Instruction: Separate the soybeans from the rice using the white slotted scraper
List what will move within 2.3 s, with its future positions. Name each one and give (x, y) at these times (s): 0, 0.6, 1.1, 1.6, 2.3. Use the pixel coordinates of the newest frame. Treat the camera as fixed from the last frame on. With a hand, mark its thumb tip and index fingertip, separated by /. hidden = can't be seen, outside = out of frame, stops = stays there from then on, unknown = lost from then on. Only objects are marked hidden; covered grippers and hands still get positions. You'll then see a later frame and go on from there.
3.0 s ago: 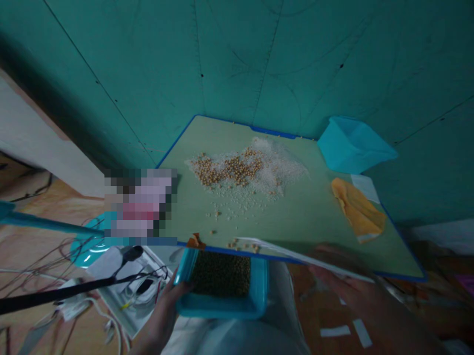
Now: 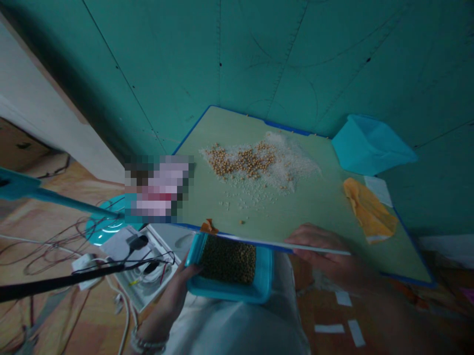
white slotted scraper: (285, 246) (287, 233) (306, 222) (319, 204) (329, 200)
left hand: (199, 263)/(204, 245) (200, 265)/(203, 247) (201, 264)/(205, 246) (198, 259)/(206, 250) (193, 259)/(198, 257)
right hand: (296, 251)/(284, 247) (298, 244)/(291, 241) (310, 236)/(302, 229) (324, 224)/(321, 214) (330, 220)/(330, 209)

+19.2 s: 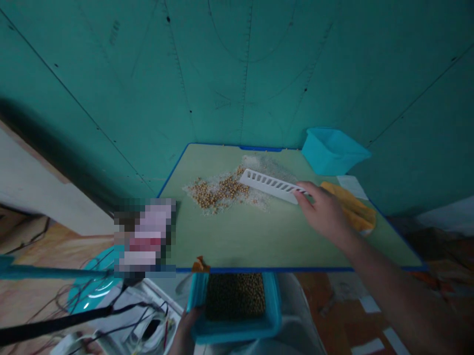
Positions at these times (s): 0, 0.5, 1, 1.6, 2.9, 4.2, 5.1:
white slotted scraper: (273, 185) (270, 194) (262, 207) (257, 216) (250, 258) (216, 240) (255, 268)
right hand: (296, 193)/(291, 188) (295, 199)/(288, 195) (291, 208)/(283, 205) (290, 216)/(279, 216) (291, 254)/(281, 259) (251, 224)/(242, 231) (300, 263)/(290, 267)

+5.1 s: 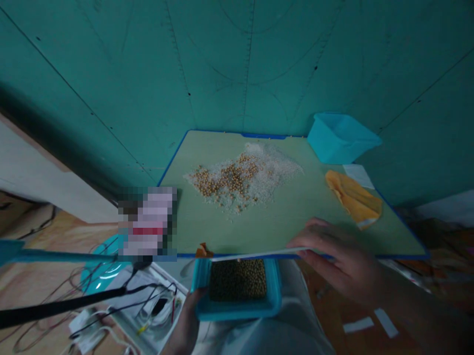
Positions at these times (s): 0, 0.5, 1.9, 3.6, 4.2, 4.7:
white slotted scraper: (258, 254) (268, 193) (260, 241) (279, 179) (273, 178) (266, 184)
right hand: (304, 250)/(293, 253) (296, 195)/(289, 193) (302, 244)/(292, 248) (299, 174)/(303, 176) (294, 175)/(294, 175) (289, 183)/(289, 180)

